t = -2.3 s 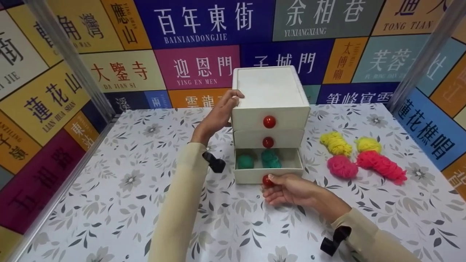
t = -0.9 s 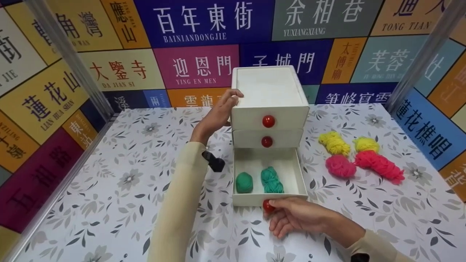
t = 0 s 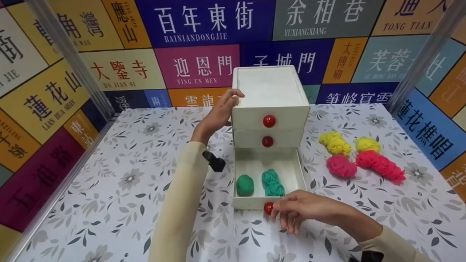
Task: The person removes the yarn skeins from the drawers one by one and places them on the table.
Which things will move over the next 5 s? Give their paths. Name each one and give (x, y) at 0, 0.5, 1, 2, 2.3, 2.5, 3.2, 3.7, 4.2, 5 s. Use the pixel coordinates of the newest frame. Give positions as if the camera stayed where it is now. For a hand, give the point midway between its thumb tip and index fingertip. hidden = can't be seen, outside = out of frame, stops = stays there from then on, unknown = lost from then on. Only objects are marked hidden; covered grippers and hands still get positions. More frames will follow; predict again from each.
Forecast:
long green yarn skein: (272, 183) (272, 183) (272, 183) (271, 185) (270, 183) (270, 180) (289, 170) (313, 170) (332, 178) (355, 190)
right hand: (278, 210) (279, 176) (274, 166) (269, 178) (269, 174) (270, 167) (289, 155) (311, 153) (330, 160) (347, 180)

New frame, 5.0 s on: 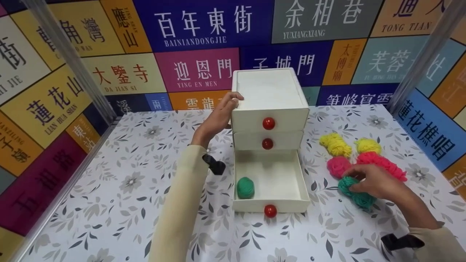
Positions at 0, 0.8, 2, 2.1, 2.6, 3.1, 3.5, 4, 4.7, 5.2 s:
right hand: (348, 181) (344, 180) (309, 165) (304, 165) (287, 164) (273, 162) (265, 164) (254, 170) (245, 181) (244, 190)

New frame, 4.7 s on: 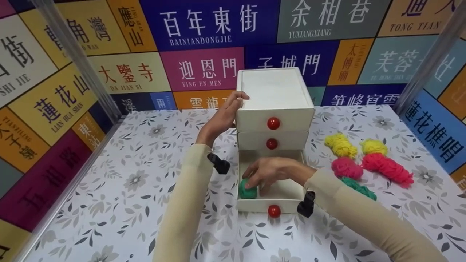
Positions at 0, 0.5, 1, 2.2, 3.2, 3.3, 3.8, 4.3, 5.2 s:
round green yarn ball: (248, 188) (248, 193) (254, 188) (287, 167) (351, 164) (359, 164) (381, 174) (387, 183) (392, 186)
right hand: (249, 181) (248, 190) (254, 182) (289, 158) (356, 154) (362, 154) (382, 164) (388, 173) (397, 168)

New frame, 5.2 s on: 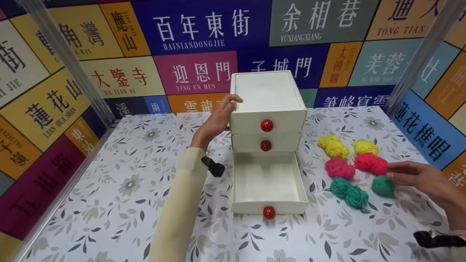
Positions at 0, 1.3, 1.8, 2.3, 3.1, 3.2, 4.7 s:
right hand: (387, 167) (335, 156) (310, 166) (289, 186) (273, 215) (273, 217) (268, 205)

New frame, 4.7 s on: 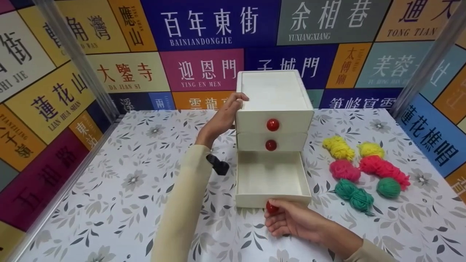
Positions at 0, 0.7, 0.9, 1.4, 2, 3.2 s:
white drawer with red knob: (272, 186) (274, 178) (274, 176) (272, 171) (271, 166) hidden
right hand: (272, 205) (274, 193) (273, 190) (270, 182) (268, 173) unknown

